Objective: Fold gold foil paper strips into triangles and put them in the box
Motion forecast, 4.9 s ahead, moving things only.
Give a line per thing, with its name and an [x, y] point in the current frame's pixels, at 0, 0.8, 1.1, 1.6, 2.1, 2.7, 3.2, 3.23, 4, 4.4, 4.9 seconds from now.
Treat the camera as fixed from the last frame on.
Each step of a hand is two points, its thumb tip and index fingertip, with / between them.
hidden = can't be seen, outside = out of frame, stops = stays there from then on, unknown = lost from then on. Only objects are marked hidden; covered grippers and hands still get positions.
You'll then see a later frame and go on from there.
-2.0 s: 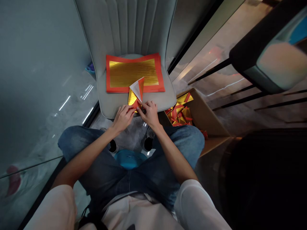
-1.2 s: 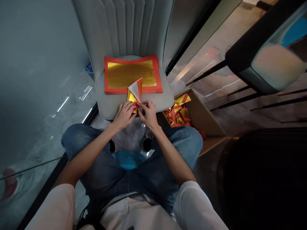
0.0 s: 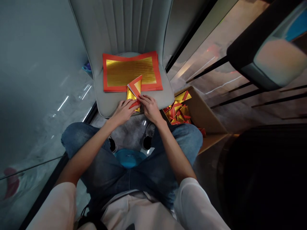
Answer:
folded gold and orange foil paper: [134, 95] [134, 95] [134, 95] [134, 95] [134, 95] [134, 93] [135, 93] [135, 93] [139, 97] [140, 99] [137, 105]
left hand: [135, 111]/[141, 106] [129, 110]/[130, 107] [129, 109]/[130, 106] [129, 110]/[128, 107] [127, 108]/[128, 107] [131, 108]/[132, 106] [131, 109]/[133, 107] [131, 109]/[133, 107] [134, 113]/[135, 112] [134, 112]/[130, 110] [131, 118]/[127, 116]
right hand: [144, 104]/[136, 98] [142, 111]/[135, 103] [136, 114]/[135, 105] [136, 113]/[135, 106] [136, 112]/[135, 106] [137, 109]/[135, 106] [136, 110]/[134, 107] [136, 110]/[134, 108] [142, 108]/[145, 109] [142, 111]/[145, 112] [139, 117]/[142, 116]

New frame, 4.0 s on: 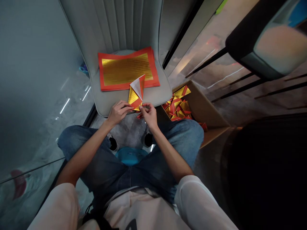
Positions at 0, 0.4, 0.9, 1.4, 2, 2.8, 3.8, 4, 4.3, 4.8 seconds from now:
folded gold and orange foil paper: [136, 95] [137, 97] [134, 102] [133, 104] [133, 105] [131, 106] [129, 108] stops
left hand: [132, 110]/[133, 109] [132, 110]/[128, 108] [129, 116]/[125, 114] [125, 116]/[118, 114] [128, 117]/[118, 116] [128, 117]/[126, 113] [129, 119]/[130, 114] [130, 120]/[131, 114] stops
right hand: [139, 105]/[143, 106] [140, 108]/[143, 109] [137, 114]/[140, 113] [132, 116]/[137, 115] [133, 113]/[137, 114] [133, 114]/[137, 109] [132, 116]/[134, 112] [132, 117]/[133, 109] [132, 118]/[131, 111] [133, 117]/[131, 112]

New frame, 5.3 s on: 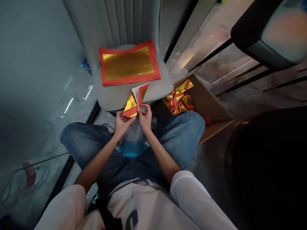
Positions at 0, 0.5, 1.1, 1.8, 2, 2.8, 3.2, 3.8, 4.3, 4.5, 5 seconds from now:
folded gold and orange foil paper: [135, 102] [136, 102] [138, 102] [141, 102] [142, 101] [142, 102] stops
left hand: [136, 118]/[126, 113] [136, 114]/[133, 117] [136, 114]/[134, 117] [128, 110]/[129, 112] [126, 109]/[128, 112] [124, 108]/[128, 110] [126, 109]/[127, 110] [137, 116]/[133, 116] [135, 115]/[132, 116] [133, 113]/[131, 114] [129, 111]/[128, 113]

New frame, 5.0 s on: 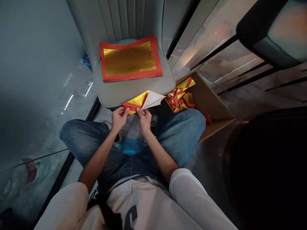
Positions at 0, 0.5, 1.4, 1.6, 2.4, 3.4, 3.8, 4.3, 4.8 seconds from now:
folded gold and orange foil paper: [143, 101] [143, 101] [134, 102] [134, 102] [131, 90] stops
left hand: [129, 108]/[129, 110] [124, 105]/[126, 108] [127, 108]/[122, 104] [127, 108]/[122, 104] [122, 104]/[125, 98] [127, 103]/[129, 102] [126, 100]/[127, 95] [128, 101]/[129, 97] [129, 100]/[130, 100]
right hand: [137, 108]/[139, 109] [136, 108]/[138, 107] [130, 111]/[131, 108] [133, 110]/[131, 108] [136, 93]/[131, 88] [139, 102]/[132, 97] [135, 97]/[136, 99] [137, 99]/[135, 100] [138, 100]/[138, 101]

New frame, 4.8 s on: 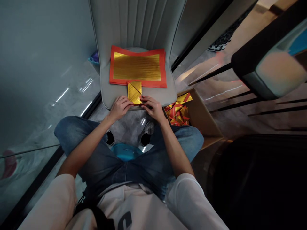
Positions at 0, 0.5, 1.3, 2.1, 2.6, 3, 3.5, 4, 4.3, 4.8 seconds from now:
left hand: [133, 105]/[133, 104] [133, 105]/[132, 99] [134, 121]/[138, 109] [133, 121]/[137, 110] [133, 121]/[137, 111] [133, 120]/[136, 110] [133, 117]/[139, 105] [138, 110]/[141, 103] [140, 107]/[142, 103] [140, 103]/[141, 101]
right hand: [141, 107]/[141, 107] [140, 100]/[142, 105] [138, 100]/[142, 105] [139, 94]/[141, 103] [140, 96]/[142, 104] [140, 96]/[141, 103] [143, 96]/[144, 101] [144, 96]/[145, 102] [147, 98]/[146, 96] [142, 104]/[141, 102]

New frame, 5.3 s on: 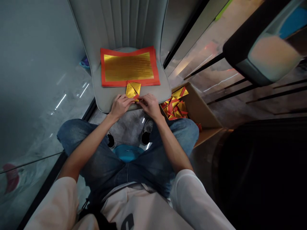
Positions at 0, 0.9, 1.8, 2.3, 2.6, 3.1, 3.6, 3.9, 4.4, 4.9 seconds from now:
folded gold and orange foil paper: [133, 92] [134, 92] [135, 93] [137, 94] [137, 94] [137, 96] [128, 107] [131, 108] [133, 111] [134, 121]
left hand: [133, 102]/[135, 100] [134, 101]/[136, 98] [134, 102]/[137, 101] [131, 102]/[135, 103] [134, 104]/[135, 104] [135, 105]/[132, 105] [136, 111]/[131, 110] [138, 115]/[135, 113] [130, 107]/[124, 102] [135, 118]/[134, 116]
right hand: [137, 102]/[137, 100] [136, 98]/[137, 100] [138, 103]/[137, 102] [142, 103]/[140, 104] [141, 103]/[138, 104] [142, 105]/[139, 105] [141, 115]/[139, 113] [138, 110]/[139, 105] [138, 111]/[138, 111] [134, 117]/[133, 118]

